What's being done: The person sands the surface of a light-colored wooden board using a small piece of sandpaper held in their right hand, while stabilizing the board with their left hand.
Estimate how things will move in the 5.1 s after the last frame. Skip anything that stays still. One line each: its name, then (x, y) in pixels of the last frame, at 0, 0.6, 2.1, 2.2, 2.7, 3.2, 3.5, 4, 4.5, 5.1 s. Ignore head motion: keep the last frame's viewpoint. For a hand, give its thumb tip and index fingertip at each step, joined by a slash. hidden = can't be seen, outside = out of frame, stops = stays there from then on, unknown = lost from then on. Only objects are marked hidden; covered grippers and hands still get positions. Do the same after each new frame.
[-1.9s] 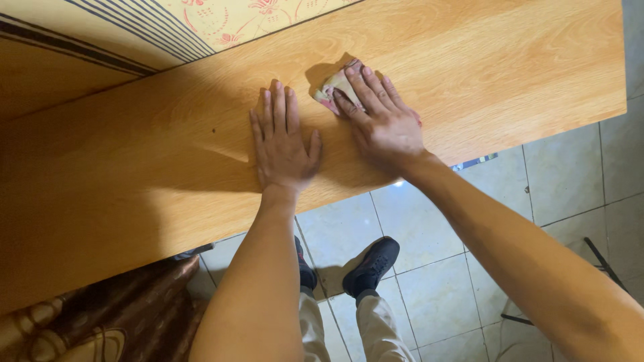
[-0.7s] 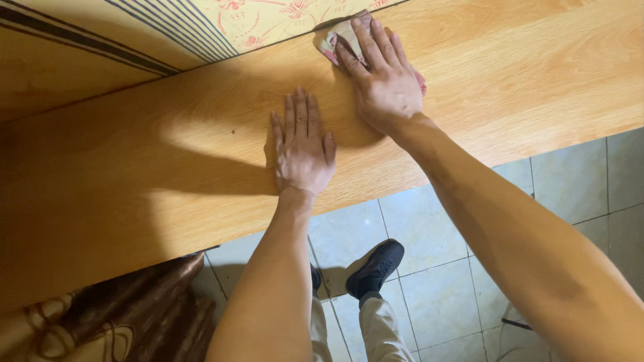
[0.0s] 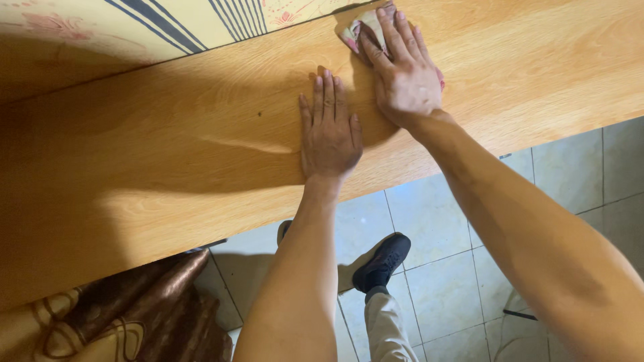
folded beige and pink sandpaper cloth: (369, 29) (374, 48) (327, 48) (312, 70) (350, 83) (312, 137) (346, 114) (296, 129) (305, 84) (334, 97)
left hand: (354, 114)/(334, 77) (285, 123)/(264, 86) (289, 130)/(264, 89) (289, 130)/(265, 89) (288, 129)/(263, 87) (275, 148)/(258, 110) (263, 163)/(243, 126) (265, 161)/(245, 125) stops
right hand: (379, 66)/(362, 35) (381, 78)/(366, 50) (334, 79)/(316, 53) (321, 98)/(304, 73) (357, 114)/(344, 91) (321, 168)/(305, 141) (352, 143)/(339, 120) (308, 160)/(291, 134) (312, 119)/(299, 90) (342, 126)/(326, 99)

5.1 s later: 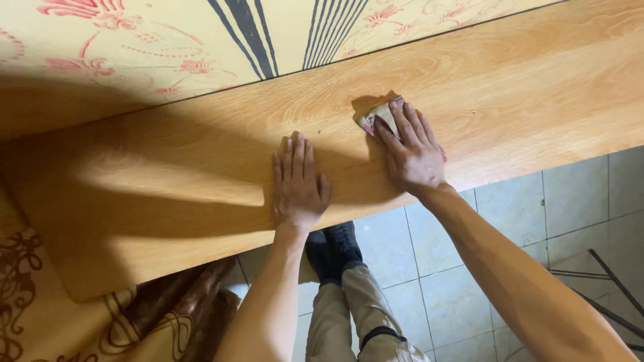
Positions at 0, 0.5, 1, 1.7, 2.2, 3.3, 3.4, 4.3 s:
folded beige and pink sandpaper cloth: (383, 117) (333, 82) (336, 152) (285, 126) (337, 125) (319, 154) (325, 145) (285, 160)
left hand: (321, 173)/(303, 139) (318, 173)/(302, 140) (262, 182)/(248, 150) (262, 182)/(244, 148) (261, 181)/(244, 148) (251, 184)/(237, 151) (236, 184)/(218, 149) (223, 184)/(207, 148)
right hand: (389, 141)/(376, 118) (344, 114)/(326, 86) (347, 177)/(332, 158) (300, 156)/(280, 132) (339, 154)/(333, 128) (324, 192)/(320, 160) (327, 181)/(323, 149) (292, 195)/(282, 163)

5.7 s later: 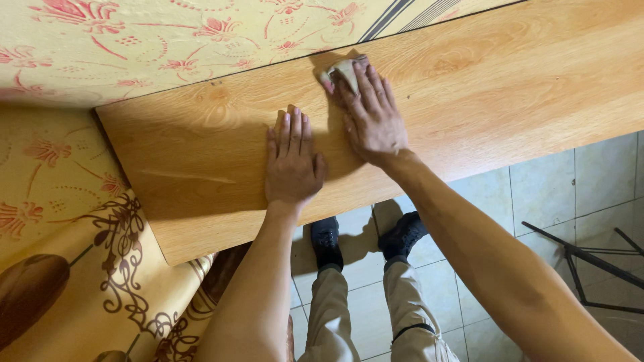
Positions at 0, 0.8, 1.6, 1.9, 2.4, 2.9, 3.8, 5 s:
folded beige and pink sandpaper cloth: (345, 74) (369, 67) (383, 78) (336, 70) (359, 139) (330, 90) (320, 104) (303, 127)
left hand: (319, 153)/(303, 114) (318, 151)/(302, 114) (319, 151)/(303, 114) (318, 151)/(300, 113) (293, 162)/(277, 129) (282, 167)/(257, 132) stops
right hand: (346, 111)/(343, 77) (370, 106)/(368, 71) (385, 116)/(380, 84) (340, 106)/(333, 71) (363, 171)/(357, 141) (333, 130)/(327, 97) (322, 139)/(315, 105) (309, 161)/(300, 131)

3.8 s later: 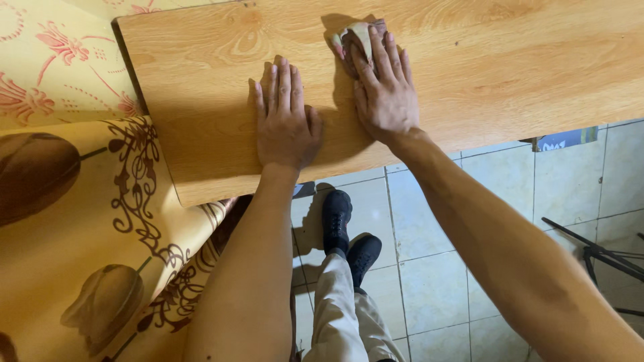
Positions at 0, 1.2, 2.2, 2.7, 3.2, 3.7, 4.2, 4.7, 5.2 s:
folded beige and pink sandpaper cloth: (359, 41) (338, 65) (344, 62) (319, 18) (307, 47) (262, 54) (271, 17) (268, 59) (230, 16)
left hand: (309, 108)/(290, 66) (309, 110)/(290, 67) (284, 103)/(269, 65) (241, 102)/(211, 63) (240, 100)/(209, 60) (242, 100)/(211, 61) (240, 100)/(209, 58) (237, 106)/(204, 64) (210, 140)/(184, 110)
right hand: (357, 83)/(354, 42) (341, 105)/(334, 69) (351, 100)/(340, 64) (325, 59)/(314, 24) (320, 87)/(303, 55) (279, 96)/(259, 64) (289, 65)/(267, 24) (295, 100)/(266, 66) (258, 66)/(227, 28)

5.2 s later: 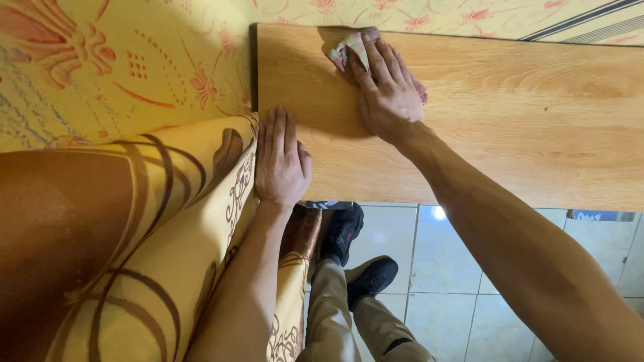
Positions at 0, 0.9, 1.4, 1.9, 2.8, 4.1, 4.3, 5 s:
folded beige and pink sandpaper cloth: (354, 49) (296, 78) (291, 99) (320, 97) (364, 86) (392, 125) (423, 146) (412, 107)
left hand: (300, 150)/(287, 118) (298, 150)/(286, 117) (299, 151)/(279, 120) (299, 152)/(278, 119) (317, 159)/(311, 125) (363, 148)/(354, 110) (364, 148)/(354, 109) (366, 150)/(360, 113)
right hand: (361, 95)/(348, 59) (308, 116)/(290, 87) (297, 141)/(289, 107) (329, 134)/(312, 104) (369, 123)/(357, 94) (392, 160)/(389, 131) (422, 178)/(418, 149) (411, 143)/(409, 112)

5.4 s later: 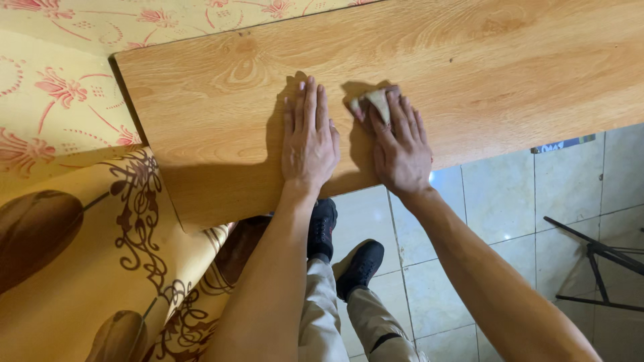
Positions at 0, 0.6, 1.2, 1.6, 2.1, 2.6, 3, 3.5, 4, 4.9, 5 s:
folded beige and pink sandpaper cloth: (375, 104) (355, 94) (371, 30) (386, 96) (429, 22) (419, 83) (414, 17) (434, 87) (411, 27) (472, 2) (464, 8)
left hand: (332, 119)/(318, 81) (330, 120)/(314, 80) (328, 118)/(312, 81) (337, 116)/(320, 78) (367, 109)/(346, 70) (367, 108)/(349, 67) (370, 108)/(351, 68) (368, 109)/(349, 68) (367, 111)/(349, 71) (429, 89)/(414, 48) (429, 88)/(416, 47)
right hand: (380, 136)/(372, 106) (361, 129)/(350, 97) (378, 70)/(366, 35) (392, 136)/(383, 102) (430, 67)/(426, 34) (423, 117)/(416, 87) (419, 55)/(409, 25) (440, 120)/(432, 92) (416, 58)/(406, 31) (469, 45)/(466, 8) (460, 47)/(457, 11)

